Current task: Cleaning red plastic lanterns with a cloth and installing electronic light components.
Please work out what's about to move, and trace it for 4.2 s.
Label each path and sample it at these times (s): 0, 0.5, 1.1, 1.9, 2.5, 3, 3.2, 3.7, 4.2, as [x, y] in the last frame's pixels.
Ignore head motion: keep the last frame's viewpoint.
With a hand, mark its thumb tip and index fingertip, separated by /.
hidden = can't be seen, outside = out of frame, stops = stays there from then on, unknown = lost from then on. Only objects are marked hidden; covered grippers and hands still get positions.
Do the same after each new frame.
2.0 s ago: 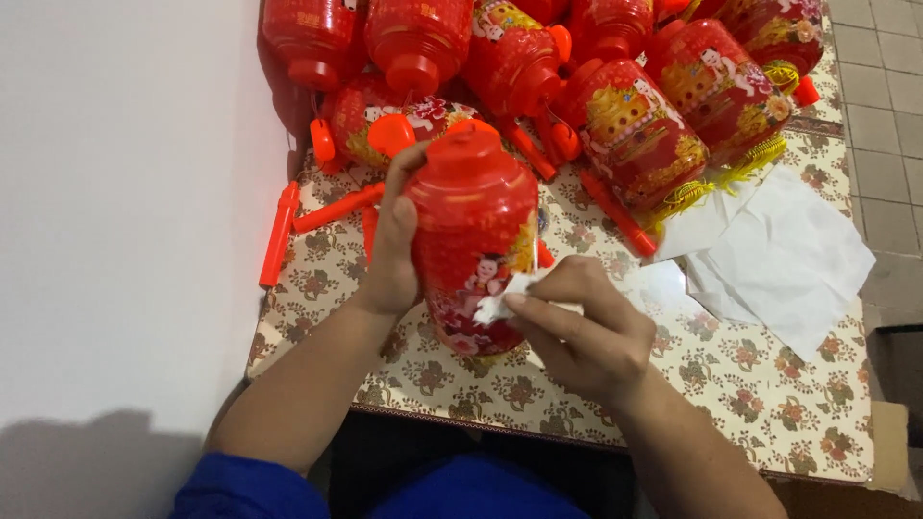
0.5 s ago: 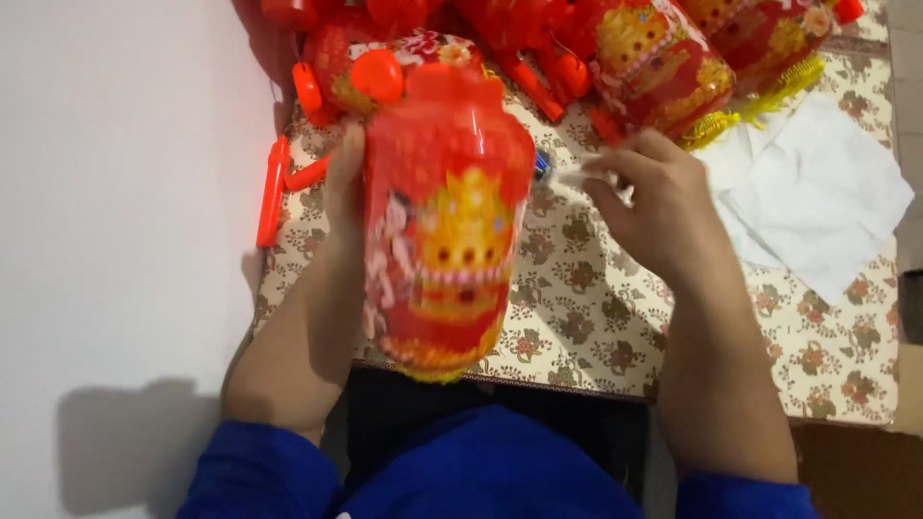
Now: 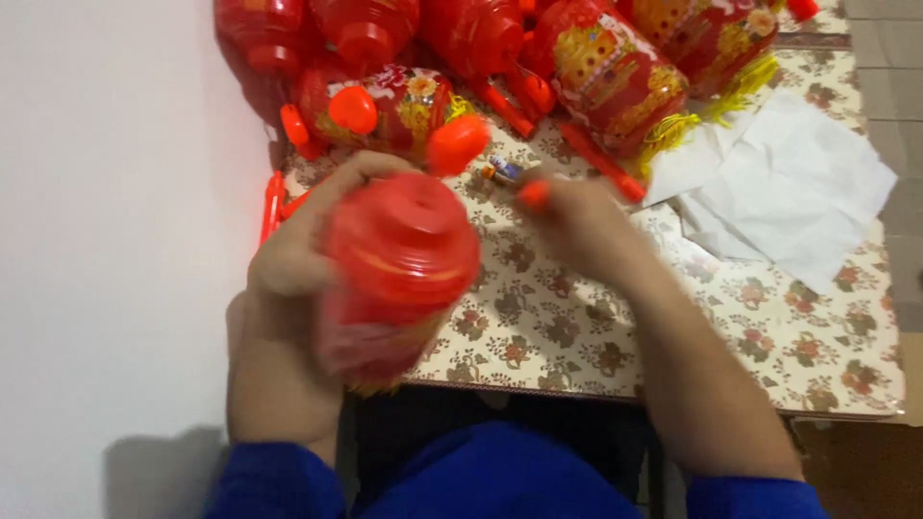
red plastic lantern: [397, 277] [325, 251] [296, 254] stops
orange-red lantern handle tube: [545, 196] [548, 222] [511, 255] [492, 222] [501, 221] stops
orange-red handle cap: [531, 193] [520, 216] hidden hidden hidden hidden hidden hidden hidden
left hand: [358, 282]/[408, 180] [416, 282]/[415, 195] [506, 243]/[474, 250] [456, 188]/[447, 228] [458, 186]/[448, 225] [465, 187]/[454, 227] stops
right hand: [524, 205]/[513, 213] [533, 240]/[535, 248] [503, 247]/[523, 282] [499, 217]/[492, 231] [481, 250]/[487, 209] [491, 225]/[494, 223] [501, 240]/[503, 215] [492, 217]/[484, 204] [484, 219]/[484, 218]

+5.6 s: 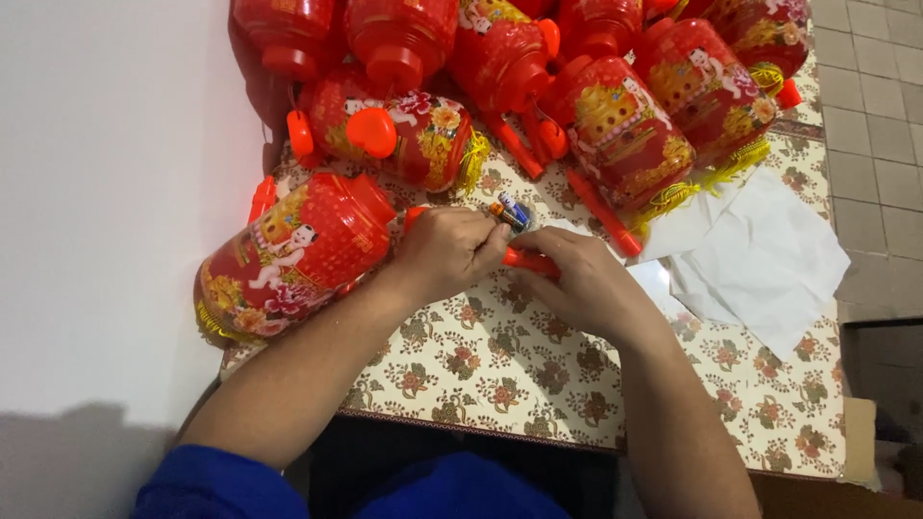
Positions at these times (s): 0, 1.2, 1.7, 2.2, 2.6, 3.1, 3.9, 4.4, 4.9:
orange-red lantern handle tube: [531, 261] [529, 262] [530, 259] [534, 261] [560, 247] [554, 250] [548, 253] [551, 248] [553, 236]
left hand: [508, 223]/[478, 253] [510, 225]/[479, 256] [508, 223]/[477, 252] [509, 225]/[476, 255] [510, 234]/[499, 234] [504, 231]/[517, 220] [501, 233]/[511, 222] [493, 200]/[505, 186] [493, 199]/[507, 185]
right hand: [514, 277]/[509, 247] [506, 269]/[506, 246] [511, 263]/[508, 244] [521, 273]/[518, 248] [545, 259]/[544, 231] [535, 267]/[538, 237] [534, 268]/[534, 241] [533, 262]/[534, 234] [535, 247]/[539, 220]

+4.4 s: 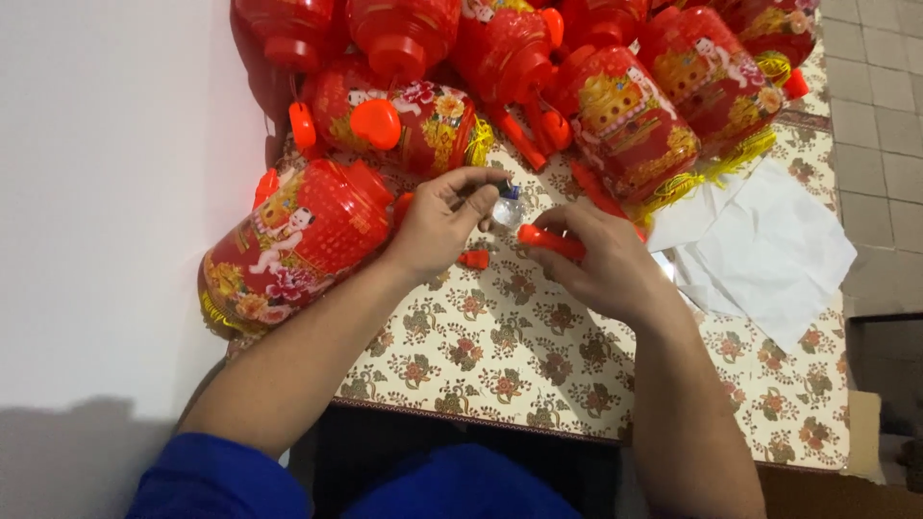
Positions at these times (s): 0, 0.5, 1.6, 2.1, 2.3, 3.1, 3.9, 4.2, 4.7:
orange-red lantern handle tube: [552, 242] [554, 230] [554, 225] [555, 220] [554, 220] [546, 224] [543, 227] [551, 220] [541, 242]
blue and white battery: [509, 192] [512, 189] [513, 213] [525, 206] [522, 207] hidden hidden hidden hidden
black and orange battery: hidden hidden [508, 224] [502, 201] [499, 195] [501, 204] [520, 207] [526, 208] hidden
left hand: [494, 194]/[506, 179] [493, 192]/[508, 178] [515, 224]/[526, 178] [492, 194]/[509, 163] [483, 189]/[507, 166] [512, 213]/[508, 184] [513, 218]/[520, 206] [501, 223]/[504, 191] [488, 257]/[497, 239]
right hand: [534, 256]/[535, 228] [536, 241]/[540, 214] [535, 239]/[536, 210] [537, 231]/[541, 204] [535, 232]/[538, 206] [529, 240]/[536, 212] [527, 243]/[531, 215] [537, 235]/[540, 207] [528, 255]/[527, 231]

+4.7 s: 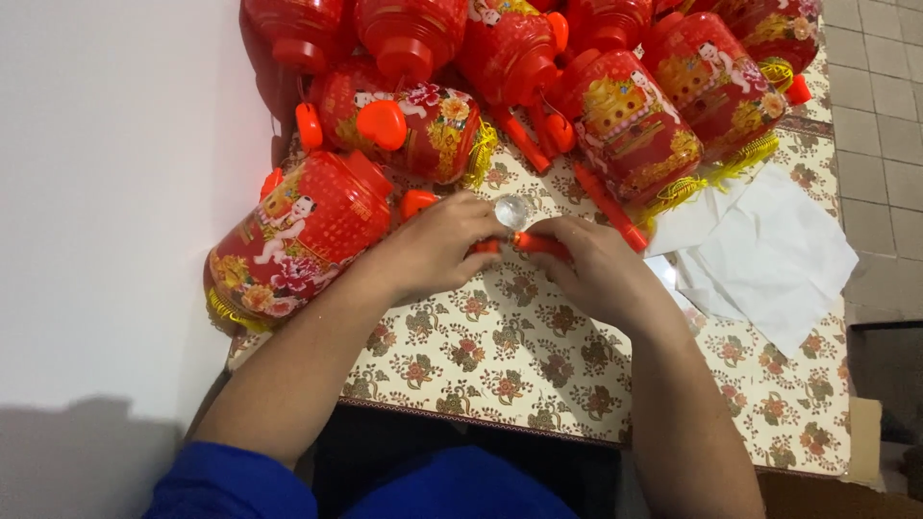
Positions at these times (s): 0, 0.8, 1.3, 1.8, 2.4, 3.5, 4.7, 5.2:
orange-red handle cap: [486, 247] [507, 237] [504, 239] [512, 238] [504, 236] [505, 243] stops
left hand: [493, 259]/[501, 241] [515, 235]/[522, 229] [519, 247]/[521, 234] [517, 244]/[527, 232] [512, 242]/[523, 229] [520, 257]/[519, 243] stops

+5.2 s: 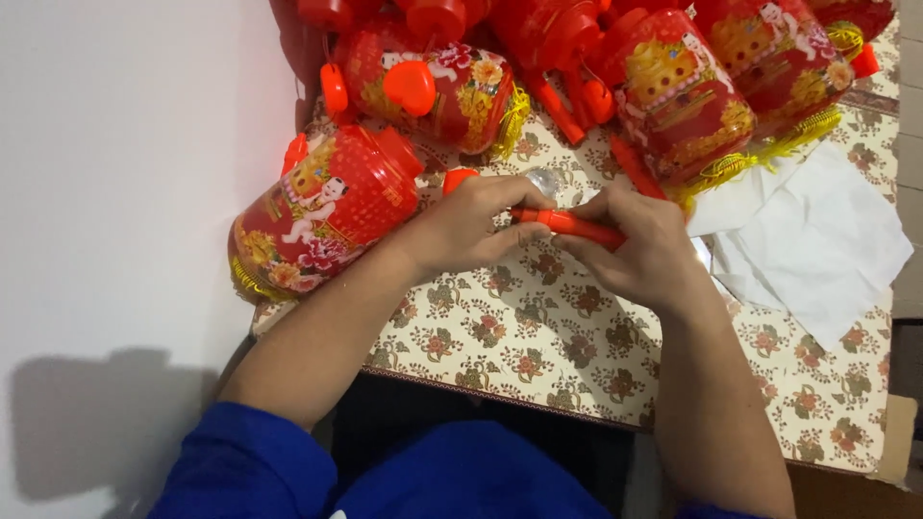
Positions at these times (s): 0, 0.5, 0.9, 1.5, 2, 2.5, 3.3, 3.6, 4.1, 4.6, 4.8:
red plastic lantern: [326, 211] [326, 211] [326, 211] [326, 211] [326, 211] [444, 215] [520, 204] stops
orange-red lantern handle tube: [577, 226] [572, 226] [569, 226] [570, 225] [581, 219] [622, 199] [620, 198] [623, 197] [636, 193] [651, 199] [635, 196]
orange-red handle cap: [529, 216] [531, 218] [535, 218] [543, 220] [556, 210] [609, 176] [630, 160] [636, 160] [650, 152] [667, 164] [646, 164]
left hand: [549, 233]/[546, 220] [550, 232]/[547, 218] [553, 231]/[552, 221] [553, 227]/[551, 223] [490, 244]/[472, 140] [474, 302]/[460, 99] [511, 234]/[533, 128] [513, 239]/[531, 124] [496, 210]/[524, 104] [493, 189]/[520, 103] [498, 195]/[523, 102]
right hand: [556, 239]/[571, 217] [562, 223]/[560, 225] [565, 232]/[560, 235] [558, 229]/[553, 234] [589, 223]/[571, 238] [631, 211]/[607, 209] [637, 198]/[594, 186] [638, 204]/[598, 188] [663, 195]/[616, 175] [687, 191]/[623, 188] [660, 197]/[609, 185]

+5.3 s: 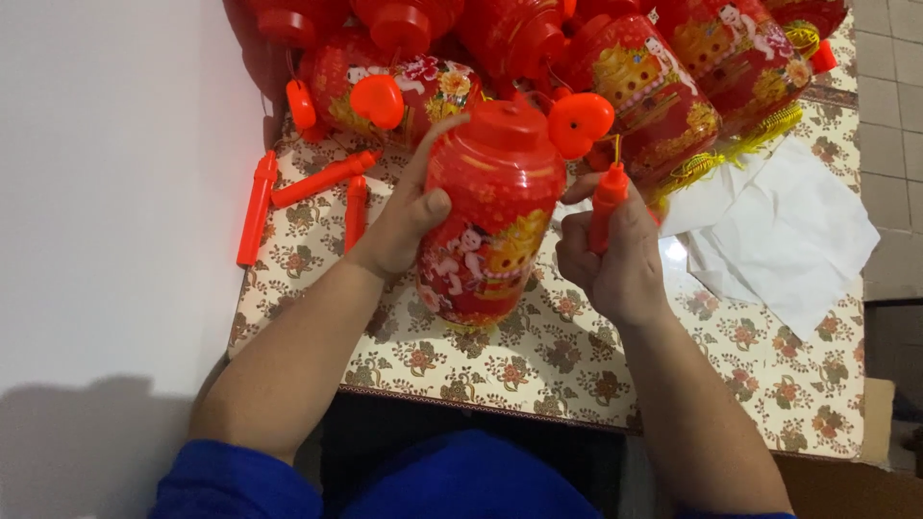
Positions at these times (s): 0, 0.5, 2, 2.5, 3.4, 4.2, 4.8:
orange-red lantern handle tube: [607, 208] [605, 213] [594, 222] [592, 225] [589, 223] [595, 219] [592, 211]
orange-red handle cap: [616, 176] [615, 183] [601, 193] [599, 195] [598, 193] [605, 187] [594, 179]
left hand: [451, 199]/[477, 109] [452, 203]/[480, 108] [455, 218]/[484, 117] [460, 215]/[484, 116] [457, 211]/[483, 115] [452, 210]/[476, 112] [454, 204]/[479, 106]
right hand: [636, 204]/[568, 201] [640, 205]/[577, 190] [611, 203]/[583, 193] [626, 218]/[573, 200] [624, 212]/[575, 199] [634, 204]/[572, 195] [618, 186]/[557, 199]

